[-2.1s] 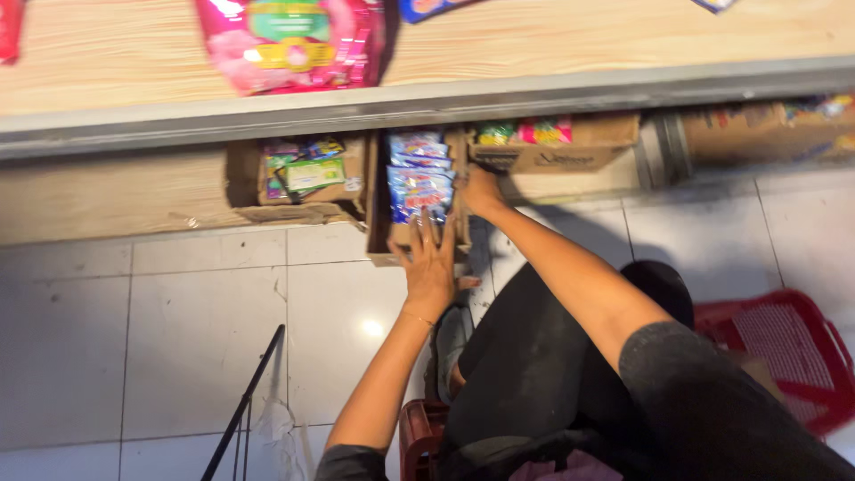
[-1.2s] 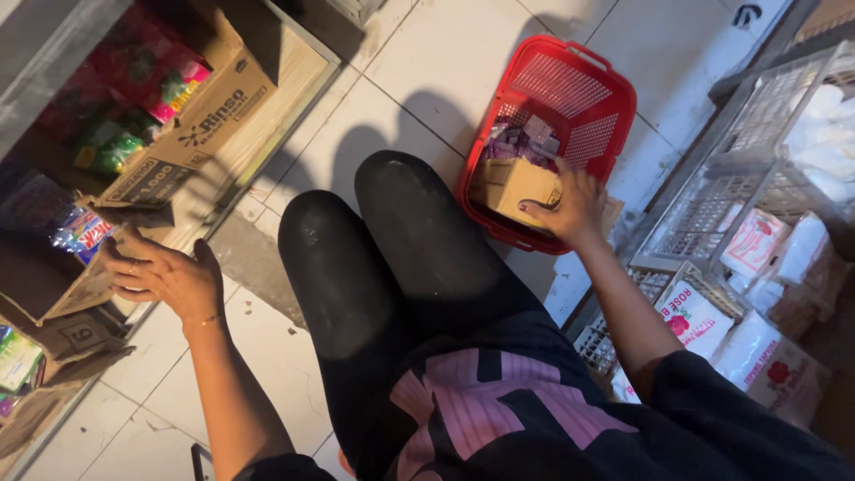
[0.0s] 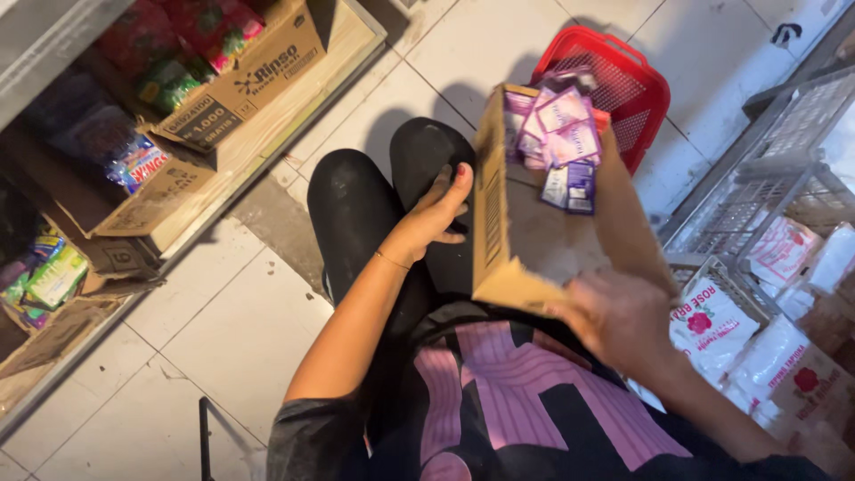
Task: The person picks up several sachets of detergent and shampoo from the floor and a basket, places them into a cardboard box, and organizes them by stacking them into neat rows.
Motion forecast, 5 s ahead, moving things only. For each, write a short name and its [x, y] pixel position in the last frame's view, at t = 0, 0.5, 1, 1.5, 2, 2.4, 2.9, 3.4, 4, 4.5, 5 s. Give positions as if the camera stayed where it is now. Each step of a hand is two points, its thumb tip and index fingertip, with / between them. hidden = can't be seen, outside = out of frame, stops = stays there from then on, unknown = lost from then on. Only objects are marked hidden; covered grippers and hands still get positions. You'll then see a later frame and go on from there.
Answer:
open cardboard box of purple and red sachets: [561, 207] [442, 214] [364, 226] [399, 231] [390, 203] [378, 188] [380, 223] [367, 226] [356, 244] [374, 221] [374, 221]
red plastic basket with sachets: [597, 114] [597, 114] [601, 109] [527, 140] stops
single pink Kispray sachet: hidden hidden [459, 124] [473, 105] [495, 76] [525, 37] [398, 231] [452, 291] stops
bunch of purple Kispray sachets: [558, 127] [558, 127] [558, 127] [558, 127] [558, 127] [558, 127] [558, 127] [558, 127] [370, 202] [431, 246] [434, 240]
small dark blue sachet: [581, 187] [581, 187] [581, 187] [581, 187] [581, 187] [581, 187] [390, 202] [465, 284] stops
left hand: [464, 170]/[447, 170] [353, 258]/[352, 241] [305, 323]/[293, 299] [344, 315]/[316, 278] [354, 312]/[323, 272] [337, 286]/[297, 224] [354, 303]/[296, 246] [346, 283]/[286, 246] [328, 281]/[239, 253] [415, 281]/[402, 223] [426, 269]/[401, 220]
right hand: [548, 312]/[574, 309] [643, 168]/[638, 170] [528, 208]/[535, 181] [455, 152]/[452, 135] [437, 126]/[439, 116] [522, 47]/[543, 24] [411, 230]/[384, 182] [400, 234]/[364, 185] [352, 208]/[341, 183] [383, 174]/[357, 98] [369, 158]/[375, 130]

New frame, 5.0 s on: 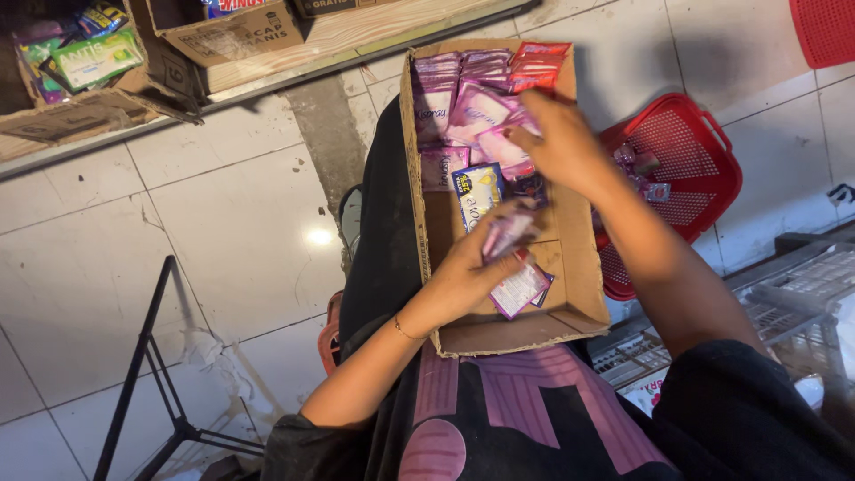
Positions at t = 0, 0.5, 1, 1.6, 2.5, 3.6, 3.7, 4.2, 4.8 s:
bunch of purple Kispray sachets: [508, 235] [504, 222] [500, 222] [487, 215] [510, 211] [492, 245] [492, 249] [492, 243] [530, 273]
left hand: [526, 261]/[525, 206] [490, 215]/[521, 201] [429, 190]/[518, 195] [456, 191]/[492, 186] [485, 205]/[497, 164] [480, 188]/[520, 193] [484, 195]/[513, 188] [502, 220]/[480, 181] [546, 311]/[537, 248]
right hand: [505, 132]/[523, 111] [513, 215]/[507, 170] [514, 240]/[509, 160] [502, 216]/[521, 188] [531, 201]/[543, 163] [484, 293]/[483, 186] [487, 293]/[471, 193] [478, 285]/[474, 190] [472, 193]/[460, 132]

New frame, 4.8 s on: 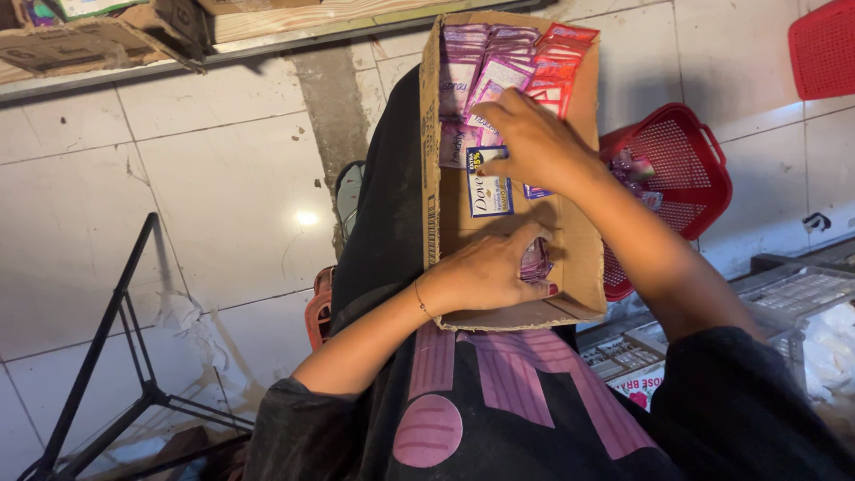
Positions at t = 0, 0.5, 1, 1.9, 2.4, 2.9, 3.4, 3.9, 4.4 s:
bunch of purple Kispray sachets: [536, 259] [529, 236] [509, 238] [490, 230] [492, 229] [512, 147] [477, 103] [472, 92] [473, 92]
white and blue Dove sachet: [490, 183] [488, 186] [571, 271] hidden hidden [512, 222] stops
bunch of red Kispray sachets: [556, 73] [556, 73] [556, 73] [556, 73] [556, 73] [556, 73] [556, 73] [556, 73] [600, 44]
left hand: [552, 294]/[547, 234] [554, 269]/[548, 209] [536, 234]/[543, 211] [501, 245]/[517, 202] [522, 220]/[516, 185] [520, 159]/[501, 61] [493, 183]/[487, 169] [489, 139]/[479, 128] [489, 135]/[483, 126]
right hand: [486, 174]/[480, 111] [493, 166]/[488, 141] [534, 241]/[527, 201] [515, 219]/[491, 178] [478, 278]/[472, 172] [521, 145]/[505, 115] [475, 94]/[470, 73] [509, 98]/[521, 56] [523, 113]/[541, 82]

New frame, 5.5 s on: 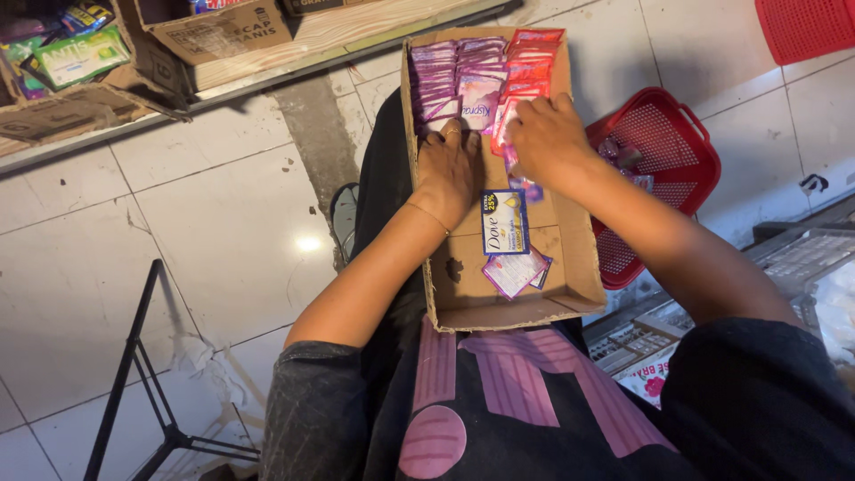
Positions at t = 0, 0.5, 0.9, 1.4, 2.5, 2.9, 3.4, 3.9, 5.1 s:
single pink Kispray sachet: [514, 270] [514, 270] [514, 270] [514, 270] [514, 270] [514, 270] [514, 270] [514, 270] [535, 172]
bunch of red Kispray sachets: [524, 94] [516, 101] [509, 103] [510, 97] [515, 96] [515, 93] [519, 89] [516, 109] [522, 93]
left hand: [459, 165]/[471, 131] [459, 162]/[468, 131] [466, 157]/[462, 139] [468, 157]/[462, 139] [466, 162]/[461, 143] [473, 157]/[474, 124] [486, 150]/[485, 117] [467, 211]/[470, 198] [495, 252]/[474, 233]
right hand: [517, 177]/[517, 137] [509, 153]/[515, 97] [510, 148]/[510, 94] [513, 129]/[501, 88] [517, 122]/[516, 97] [512, 129]/[518, 99] [511, 123]/[510, 85] [514, 127]/[517, 64] [544, 179]/[537, 153]

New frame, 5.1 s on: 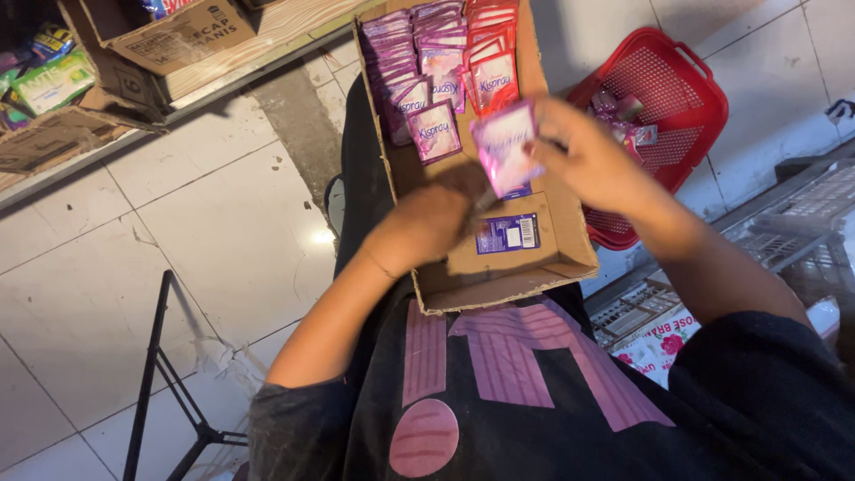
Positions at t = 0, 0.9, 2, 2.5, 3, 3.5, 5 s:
open cardboard box of purple and red sachets: [470, 150] [484, 147] [479, 138] [471, 140] [482, 142] [495, 151] [495, 151]
single pink Kispray sachet: [509, 147] [423, 109] hidden hidden hidden hidden hidden
bunch of purple Kispray sachets: [405, 96] [413, 82] [422, 85] stops
stack of pink-purple Kispray sachets: hidden hidden [623, 115] [626, 118] [651, 135] [606, 134] [493, 191]
left hand: [483, 234]/[462, 216] [450, 167]/[432, 132] [458, 180]/[451, 127] [454, 181]/[449, 127] [466, 173]/[457, 126] [594, 159]/[576, 107] [500, 182]/[505, 151]
right hand: [525, 151]/[515, 125] [429, 124]/[441, 96] [596, 136]/[593, 131] [604, 137]/[598, 126] [651, 144]/[653, 137] [609, 151]/[602, 124] [513, 183]/[515, 119]

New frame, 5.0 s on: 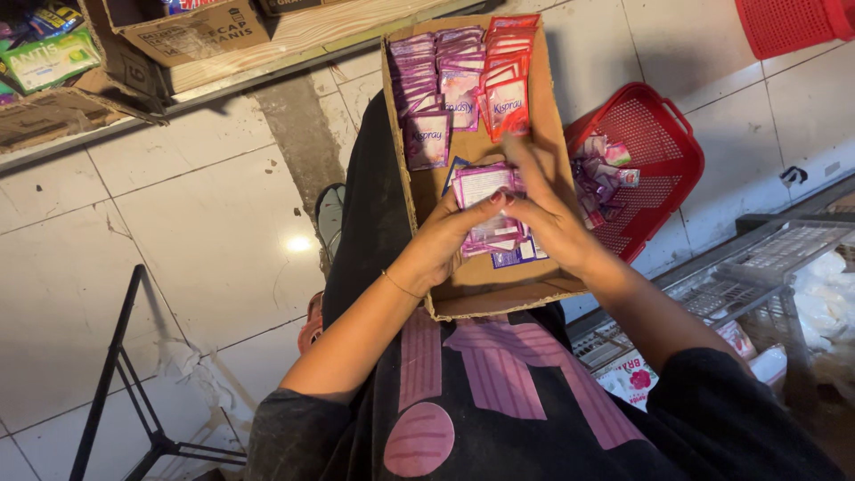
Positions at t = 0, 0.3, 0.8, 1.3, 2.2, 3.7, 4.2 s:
open cardboard box of purple and red sachets: [484, 167] [484, 167] [484, 167] [484, 167] [484, 167] [495, 157] [514, 153]
red plastic basket with sachets: [621, 174] [621, 174] [621, 174] [621, 174] [621, 174] [621, 174] [616, 198]
stack of pink-purple Kispray sachets: [488, 207] [500, 189] [492, 202] [492, 230] [433, 141] [441, 127] [485, 120]
left hand: [495, 200]/[501, 170] [483, 194]/[495, 153] [479, 194]/[498, 172] [518, 218]/[495, 170] [467, 211]/[454, 183] [453, 198]/[457, 153] [471, 211]/[481, 153]
right hand: [507, 202]/[515, 140] [505, 208]/[506, 168] [536, 219]/[524, 149] [503, 270]/[484, 175] [434, 159]/[423, 124] [672, 151]/[677, 158] [555, 289]/[553, 259]

